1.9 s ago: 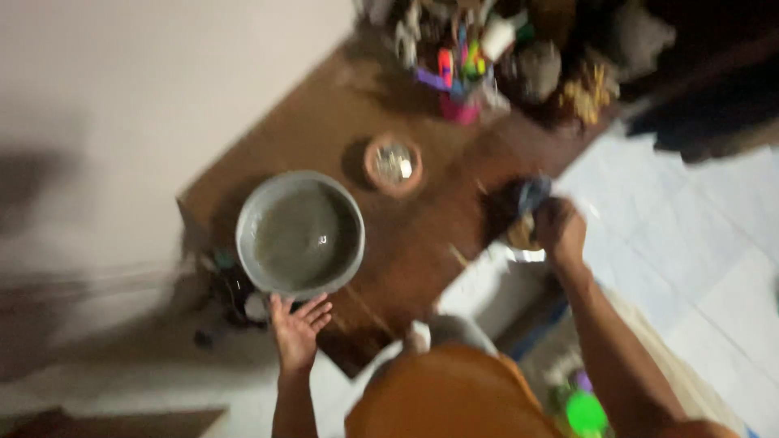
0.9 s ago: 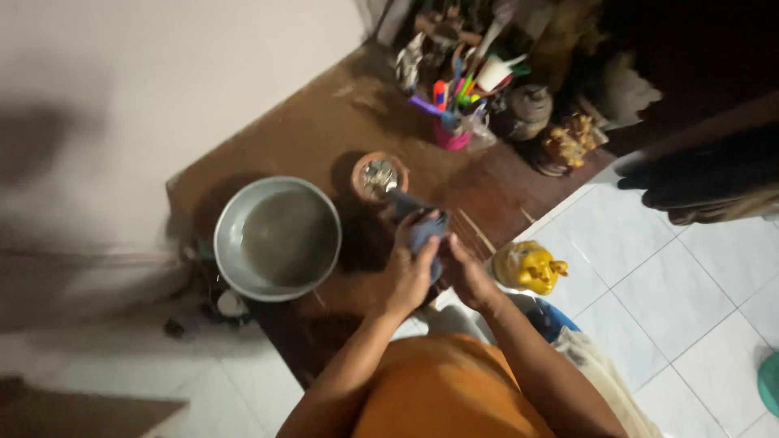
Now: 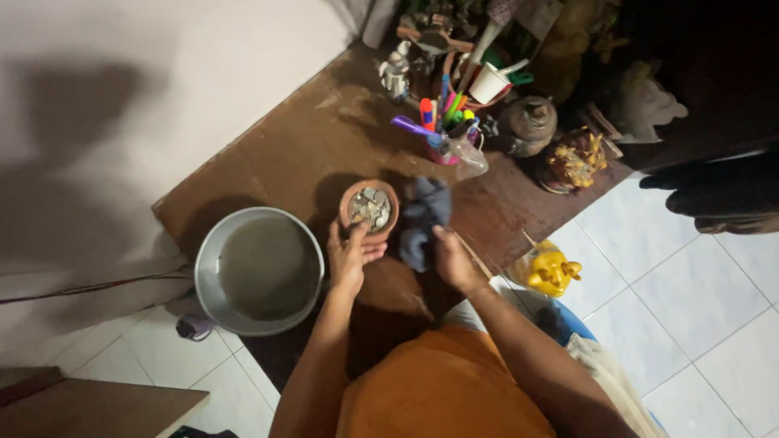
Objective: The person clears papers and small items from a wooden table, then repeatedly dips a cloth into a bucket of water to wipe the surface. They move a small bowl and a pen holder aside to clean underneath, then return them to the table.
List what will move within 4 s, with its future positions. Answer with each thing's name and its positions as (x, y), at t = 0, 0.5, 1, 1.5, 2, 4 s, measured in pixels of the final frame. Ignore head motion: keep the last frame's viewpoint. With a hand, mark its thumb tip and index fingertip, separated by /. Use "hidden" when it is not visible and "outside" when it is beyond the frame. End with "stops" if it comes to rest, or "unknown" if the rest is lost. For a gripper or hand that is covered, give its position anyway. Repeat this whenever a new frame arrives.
blue-grey cloth: (424, 221) (382, 231) (404, 234) (409, 222) (437, 275) (274, 257)
small clay bowl of coins: (369, 211) (398, 274) (393, 266) (407, 263) (405, 235) (371, 250)
left hand: (364, 223)/(352, 216) (380, 279)/(376, 259) (379, 269)/(374, 243) (391, 265)/(385, 248) (393, 248)/(380, 232) (261, 266)/(266, 252)
right hand: (434, 223)/(422, 218) (392, 221)/(392, 223) (416, 244)/(404, 223) (429, 205)/(409, 217) (463, 230)/(441, 238) (283, 254)/(304, 254)

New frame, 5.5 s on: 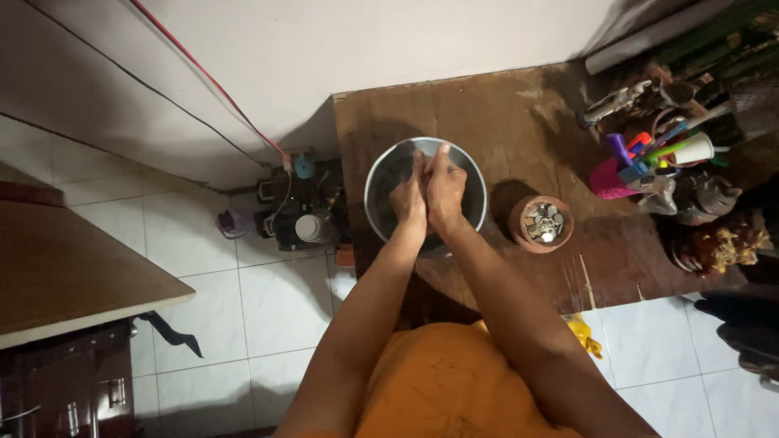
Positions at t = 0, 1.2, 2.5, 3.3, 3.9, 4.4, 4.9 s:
blue-grey cloth: (420, 164) (399, 164) (481, 168) (344, 97) (355, 227) (393, 312) (551, 366)
left hand: (424, 158)/(429, 184) (393, 161)/(411, 160) (460, 157)/(446, 136) (360, 143)/(368, 118) (381, 282)/(381, 243) (412, 367)/(417, 330) (574, 385)/(561, 332)
right hand: (439, 149)/(425, 172) (472, 122)/(439, 108) (431, 164)/(439, 143) (439, 241)/(445, 243) (454, 235)/(455, 240) (469, 291)/(466, 286) (580, 355)/(540, 319)

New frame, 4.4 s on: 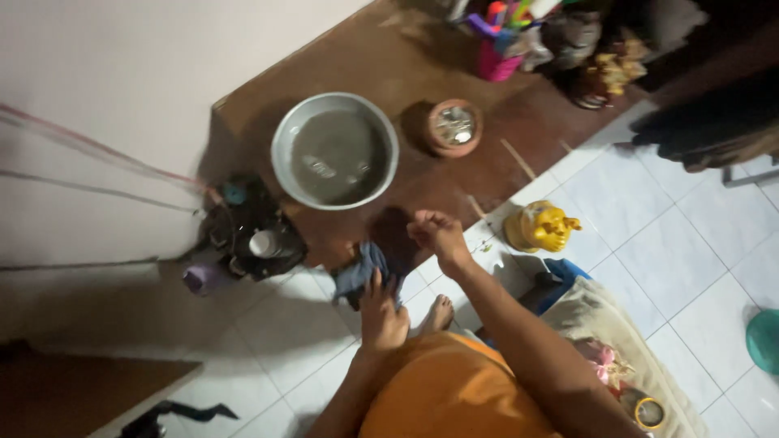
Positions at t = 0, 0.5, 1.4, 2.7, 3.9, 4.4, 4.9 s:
blue-grey cloth: (363, 271) (529, 242) (604, 172) (636, 112) (554, 118) stops
small clay bowl of coins: (454, 128) (454, 128) (454, 128) (454, 128) (447, 145) (449, 145) (432, 136)
pink pen holder with pens: (499, 55) (499, 55) (499, 55) (499, 55) (504, 53) (460, 63) (327, 64)
left hand: (402, 310)/(393, 277) (520, 239)/(493, 203) (596, 194)/(589, 151) (474, 192)/(468, 184) (440, 158)/(421, 159) (440, 162)/(426, 160) (426, 151)/(415, 149)
right hand: (420, 220)/(416, 217) (518, 213)/(477, 204) (603, 171)/(572, 169) (603, 150)/(613, 129) (481, 67)/(524, 39) (440, 84)/(454, 68) (330, 88)/(326, 76)

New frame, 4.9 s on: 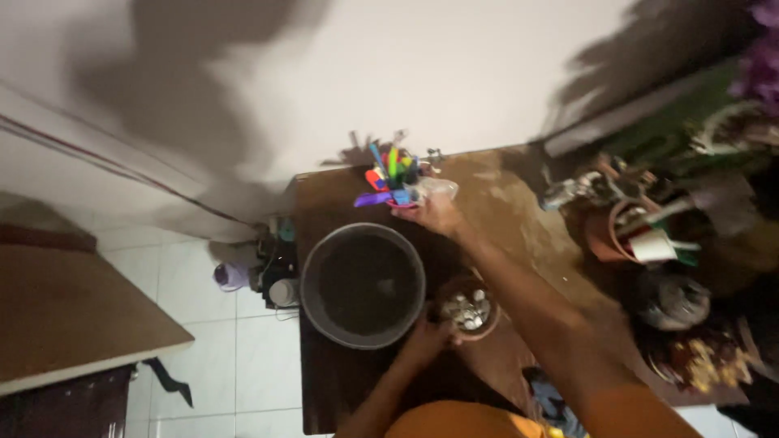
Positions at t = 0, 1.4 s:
blue-grey cloth: (554, 402) (592, 299)
small clay bowl of coins: (467, 310) (509, 311)
pink pen holder with pens: (404, 195) (379, 188)
left hand: (453, 322)/(447, 307) (493, 327)/(483, 311)
right hand: (397, 213)/(401, 199) (570, 283)/(583, 271)

